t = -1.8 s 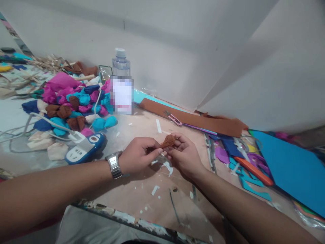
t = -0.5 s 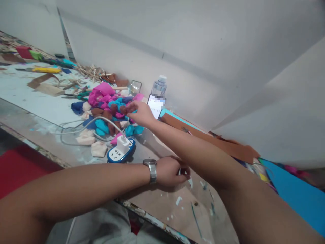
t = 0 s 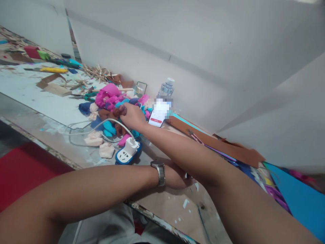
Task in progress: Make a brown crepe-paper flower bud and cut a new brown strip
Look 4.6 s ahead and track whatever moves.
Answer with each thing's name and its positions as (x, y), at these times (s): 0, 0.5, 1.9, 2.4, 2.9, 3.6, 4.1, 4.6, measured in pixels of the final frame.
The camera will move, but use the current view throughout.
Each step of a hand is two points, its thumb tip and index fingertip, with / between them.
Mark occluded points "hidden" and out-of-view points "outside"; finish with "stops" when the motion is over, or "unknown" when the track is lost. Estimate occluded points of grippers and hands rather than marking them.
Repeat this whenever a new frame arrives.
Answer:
long brown crepe-paper sheet: (218, 143) (218, 143) (204, 133) (194, 183) (195, 190) (187, 176) (201, 179) (201, 186)
pink-handled thread snips: (196, 138) (196, 138) hidden (201, 175) (201, 172) hidden hidden hidden
left hand: (189, 181)/(191, 179) (191, 184)/(192, 181) (196, 177)/(196, 178) (195, 157)/(193, 158) (200, 170)/(195, 161) (186, 161)/(188, 150) (196, 168)/(195, 160) (204, 168)/(196, 178)
right hand: (123, 116)/(120, 111) (125, 116)/(123, 114) (208, 145)/(206, 144) (207, 178)/(200, 175) (207, 185)/(204, 187) (210, 173)/(204, 164) (219, 172)/(217, 159) (210, 180)/(206, 172)

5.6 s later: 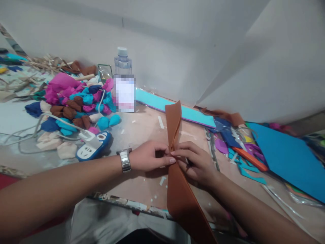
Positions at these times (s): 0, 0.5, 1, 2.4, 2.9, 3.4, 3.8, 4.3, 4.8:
long brown crepe-paper sheet: (176, 168) (176, 173) (174, 171) (175, 166) (178, 144) (182, 121) (167, 138) (166, 136) (170, 136)
left hand: (177, 160)/(167, 164) (176, 152)/(166, 163) (170, 148)/(162, 154) (169, 145)/(167, 137) (172, 151)/(169, 132) (174, 149)/(175, 148) (167, 141)/(156, 118) (162, 137)/(159, 119) (161, 137)/(157, 120)
right hand: (177, 158)/(171, 155) (177, 160)/(172, 162) (179, 161)/(173, 161) (183, 151)/(184, 146) unknown

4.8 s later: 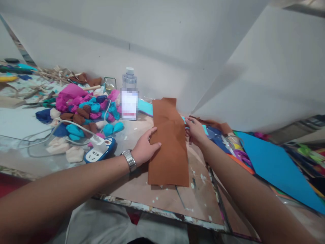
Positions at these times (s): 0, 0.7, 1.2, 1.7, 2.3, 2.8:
long brown crepe-paper sheet: (169, 142) (167, 149) (165, 147) (167, 151) (167, 144) (177, 152)
pink-handled thread snips: hidden (185, 131) (190, 139) (199, 140) (188, 197) (182, 208)
left hand: (161, 143)/(158, 127) (162, 143)/(157, 128) (161, 143)/(152, 127) (166, 148)/(161, 129) (165, 139)/(153, 126) (178, 162)/(177, 151)
right hand: (183, 119)/(182, 120) (177, 133)/(176, 130) (181, 129)/(182, 126) (192, 135)/(188, 138) (193, 190)/(173, 210) (194, 212)/(163, 226)

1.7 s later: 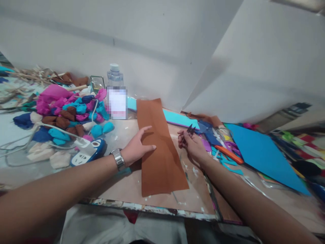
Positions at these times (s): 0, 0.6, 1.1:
long brown crepe-paper sheet: (158, 148) (157, 142) (167, 148)
pink-handled thread snips: (188, 135) (176, 192) (171, 203)
left hand: (157, 146)/(151, 127) (155, 136)/(143, 124) (167, 158)/(168, 147)
right hand: (182, 131)/(178, 134) (180, 184)/(163, 206) (181, 207)/(152, 223)

